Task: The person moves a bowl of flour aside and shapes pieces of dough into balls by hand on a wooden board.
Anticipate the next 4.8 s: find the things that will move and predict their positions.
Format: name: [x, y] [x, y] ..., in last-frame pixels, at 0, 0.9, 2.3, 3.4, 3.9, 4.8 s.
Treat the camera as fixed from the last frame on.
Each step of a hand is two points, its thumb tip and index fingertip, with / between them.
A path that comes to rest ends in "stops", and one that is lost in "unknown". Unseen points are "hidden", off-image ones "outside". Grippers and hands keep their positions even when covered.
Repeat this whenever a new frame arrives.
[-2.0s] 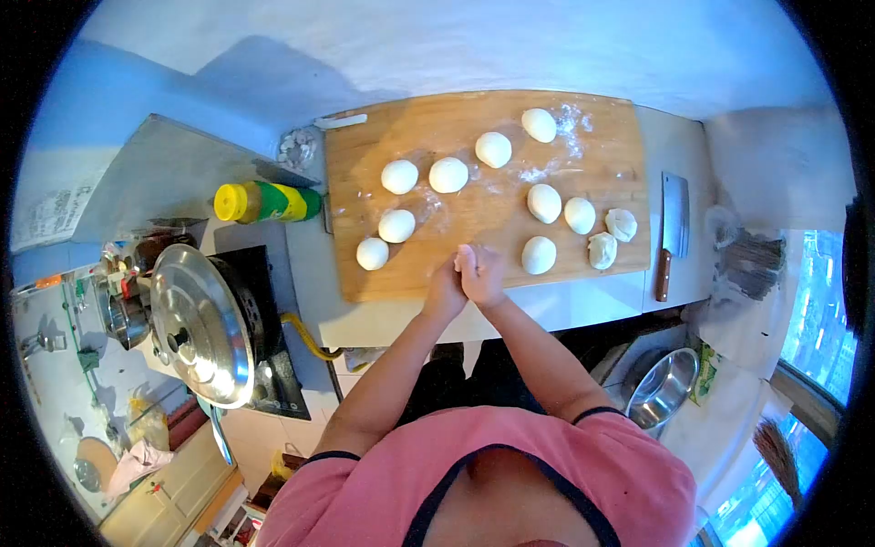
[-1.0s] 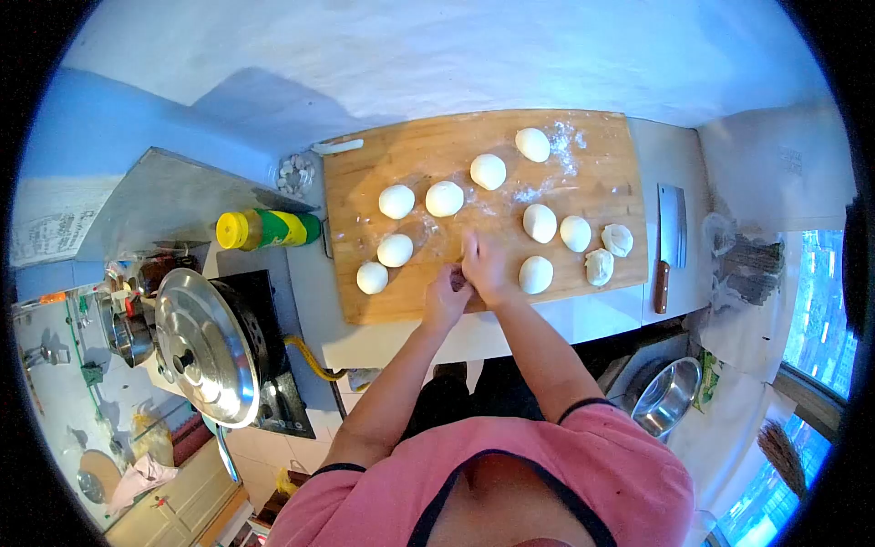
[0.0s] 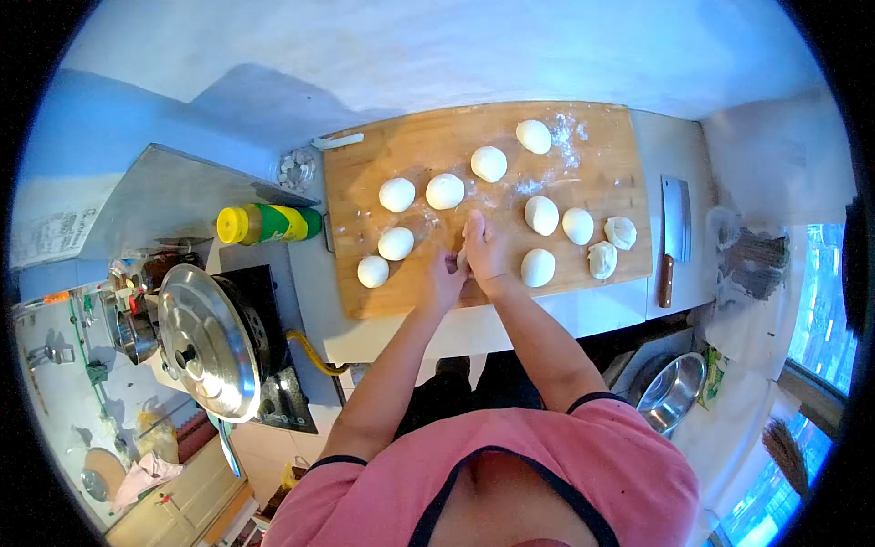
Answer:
white dough ball: [462, 257] [467, 240] [462, 256] [450, 259] [462, 255] [418, 283]
left hand: [469, 268]/[460, 262] [472, 251]/[461, 241] [425, 280]/[425, 267] [421, 274]/[418, 261] [474, 264]/[463, 238] [480, 287]/[473, 281]
right hand: [471, 218]/[466, 231] [464, 207]/[465, 204] [457, 251]/[458, 241] [447, 274]/[446, 247] [592, 269]/[606, 248] [453, 250]/[467, 257]

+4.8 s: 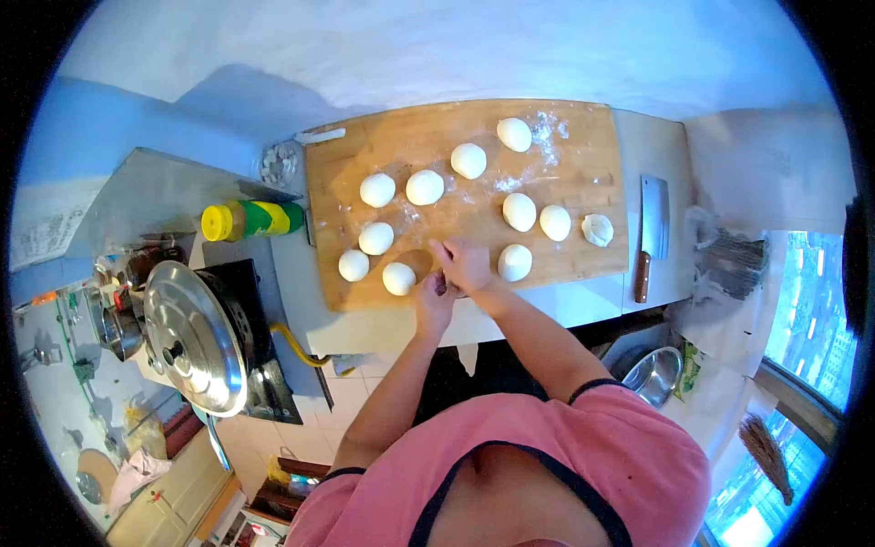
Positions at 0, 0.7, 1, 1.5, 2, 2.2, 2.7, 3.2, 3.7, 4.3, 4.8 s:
left hand: [458, 281]/[451, 275] [453, 280]/[446, 263] [452, 282]/[445, 273] [455, 275]/[444, 251] [454, 262]/[455, 252] [449, 267]/[438, 250] [452, 249]/[445, 248] [443, 248]/[433, 231] [455, 254]/[447, 242] [451, 257]/[446, 244] [448, 261]/[445, 249]
right hand: [432, 245]/[446, 252] [450, 247]/[451, 249] [451, 258]/[453, 277] [448, 233]/[448, 246] [457, 221]/[460, 227] [449, 229]/[451, 241] [471, 218]/[456, 232] [440, 200]/[445, 206] [463, 225]/[453, 240] [441, 227]/[448, 236] [454, 222]/[454, 223]

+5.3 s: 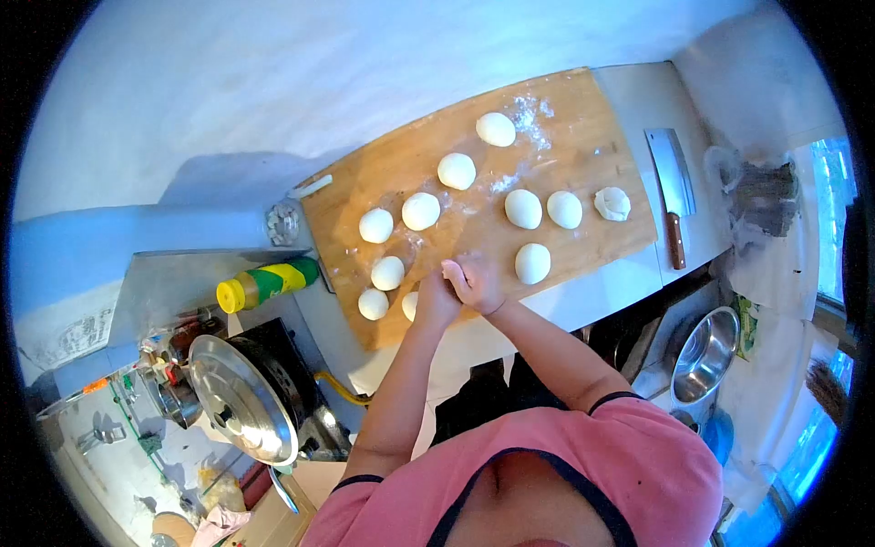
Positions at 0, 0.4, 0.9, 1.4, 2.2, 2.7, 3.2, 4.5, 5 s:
white dough piece: hidden hidden hidden [445, 279] [453, 240] [472, 229] stops
white dough piece: [612, 204] [612, 204] [612, 204] [612, 204] [612, 204] [605, 204] [551, 265] [528, 264] [523, 271]
white dough ball: [532, 263] [532, 263] [532, 263] [532, 263] [532, 263] [533, 262] [476, 283] stops
left hand: [466, 274]/[456, 264] [468, 280]/[461, 276] [378, 334]/[376, 326] [397, 341]/[396, 334] [424, 332]/[422, 323] [530, 267]/[515, 244] [485, 291]/[472, 272] [527, 273]/[518, 261] [533, 282]/[522, 275]
right hand: [444, 266]/[448, 268] [444, 239]/[452, 225] [458, 257]/[460, 250] [437, 290]/[431, 272] [447, 257]/[438, 234] [604, 219]/[611, 196] [550, 274]/[546, 256] [540, 232]/[532, 245] [515, 247]/[519, 249]

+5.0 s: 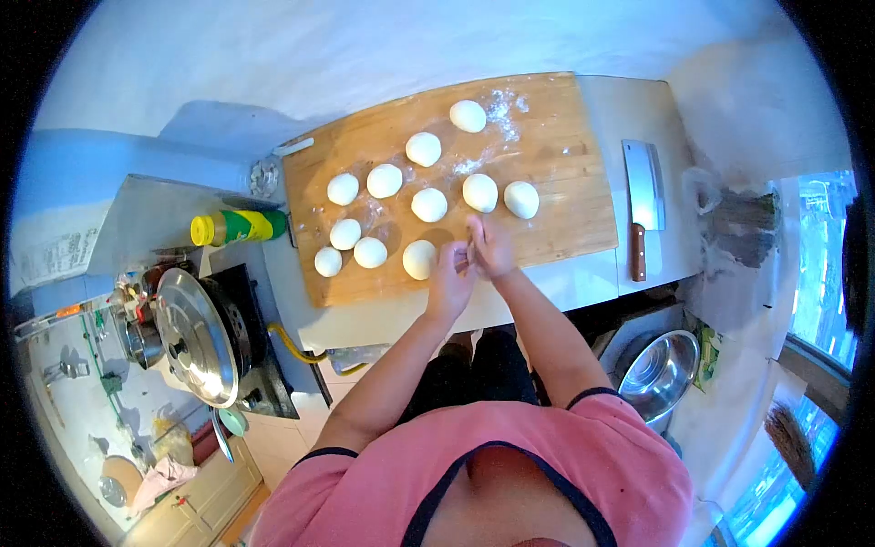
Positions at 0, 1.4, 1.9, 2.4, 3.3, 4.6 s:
white dough piece: [472, 252] [473, 246] hidden hidden [460, 246] [496, 259]
left hand: [476, 262]/[467, 253] [475, 259]/[465, 258] [465, 266]/[457, 253] [470, 252]/[460, 249] [465, 253]/[453, 244] [446, 255]/[446, 246]
right hand: [466, 226]/[471, 230] [483, 207]/[480, 225] [452, 231]/[460, 238] [490, 214]/[479, 238] [467, 215]/[463, 233] [483, 273]/[487, 252]

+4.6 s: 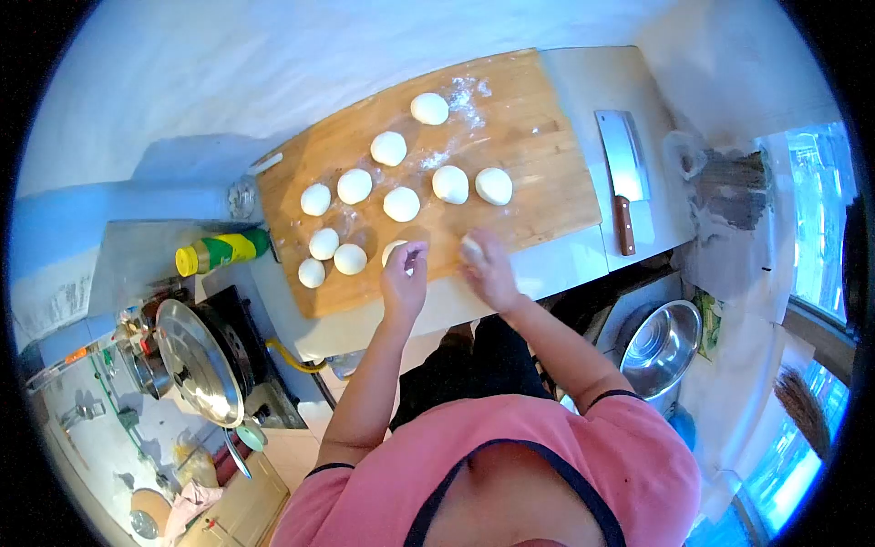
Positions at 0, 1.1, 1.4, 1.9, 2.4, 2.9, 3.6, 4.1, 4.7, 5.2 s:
white dough piece: [401, 204] [401, 204] [401, 204] [401, 204] [401, 204] [401, 204] [401, 204] [401, 204] [398, 207] [406, 224]
white dough piece: [473, 250] [531, 471] [511, 457] [444, 244] [444, 245] [444, 245] [444, 245] [444, 245] [371, 245] [363, 233]
white dough ball: [494, 186] [494, 186] [494, 186] [494, 186] [490, 186] [476, 98] [549, 103] [508, 221] [497, 225] [487, 229]
white dough ball: [450, 185] [450, 185] [450, 185] [450, 185] [450, 185] [453, 181] [483, 100] [458, 109] stops
left hand: [421, 253]/[420, 245] [405, 280]/[397, 266] [423, 267]/[413, 245] [407, 269]/[399, 250] [432, 244]/[416, 221] [469, 199]/[463, 166] [493, 113]/[487, 85] [446, 209]/[433, 188] [339, 237]/[356, 226] [359, 224]/[349, 215]
right hand: [462, 266]/[463, 244] [639, 417]/[512, 496] [627, 405]/[482, 421] [438, 262]/[430, 242] [489, 208]/[478, 176] [468, 107]/[474, 77] [571, 81]/[540, 80] [497, 230]/[505, 200] [406, 217]/[385, 201] [402, 237]/[384, 225]

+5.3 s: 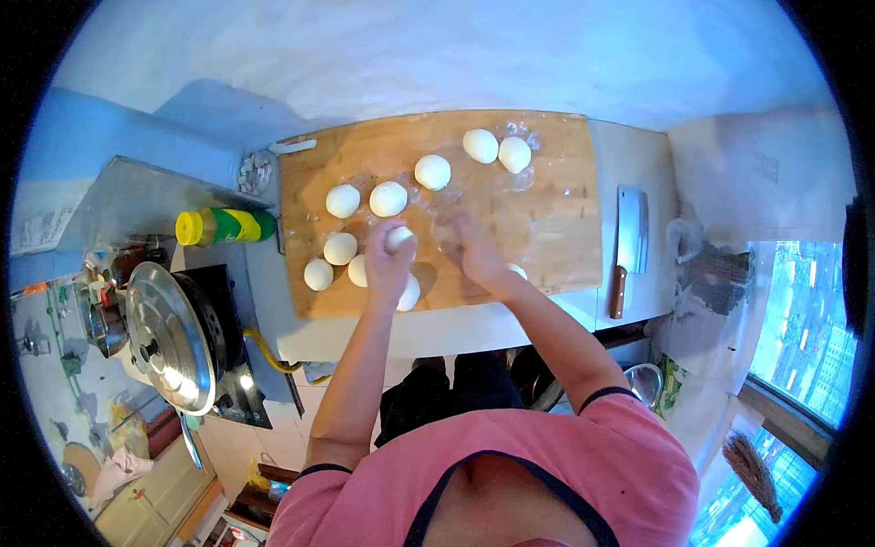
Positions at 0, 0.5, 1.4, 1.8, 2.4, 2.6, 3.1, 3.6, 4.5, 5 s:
white dough piece: [448, 238] [475, 204] stops
white dough piece: [398, 242] [428, 233] stops
white dough ball: [480, 145] [480, 145] [499, 142] [489, 127] [472, 150] stops
white dough ball: [432, 172] [432, 172] [444, 146] [453, 146] [435, 150] stops
white dough ball: [388, 198] [388, 198] [388, 198] [388, 198] [379, 198] [399, 175] [411, 186] [498, 134] [467, 157] [377, 186]
white dough ball: [342, 201] [342, 201] [342, 201] [342, 201] [341, 201] [315, 201] [369, 208] [412, 166] [357, 161] [331, 192]
left hand: [416, 239]/[405, 224] [446, 242]/[445, 221] [455, 156]/[443, 130] [465, 159]/[459, 129] [346, 211]/[340, 189] [328, 209]/[311, 188] [380, 228]/[385, 203] [423, 163]/[413, 149] [373, 169]/[352, 146] [328, 279]/[318, 262]
right hand: [449, 240]/[446, 220] [472, 220]/[465, 192] [487, 149]/[497, 130] [483, 135]/[495, 106] [377, 211]/[366, 185] [385, 183]/[391, 162] [406, 189]/[411, 163] [493, 141]/[497, 119] [459, 175]/[456, 152] [353, 280]/[354, 249]

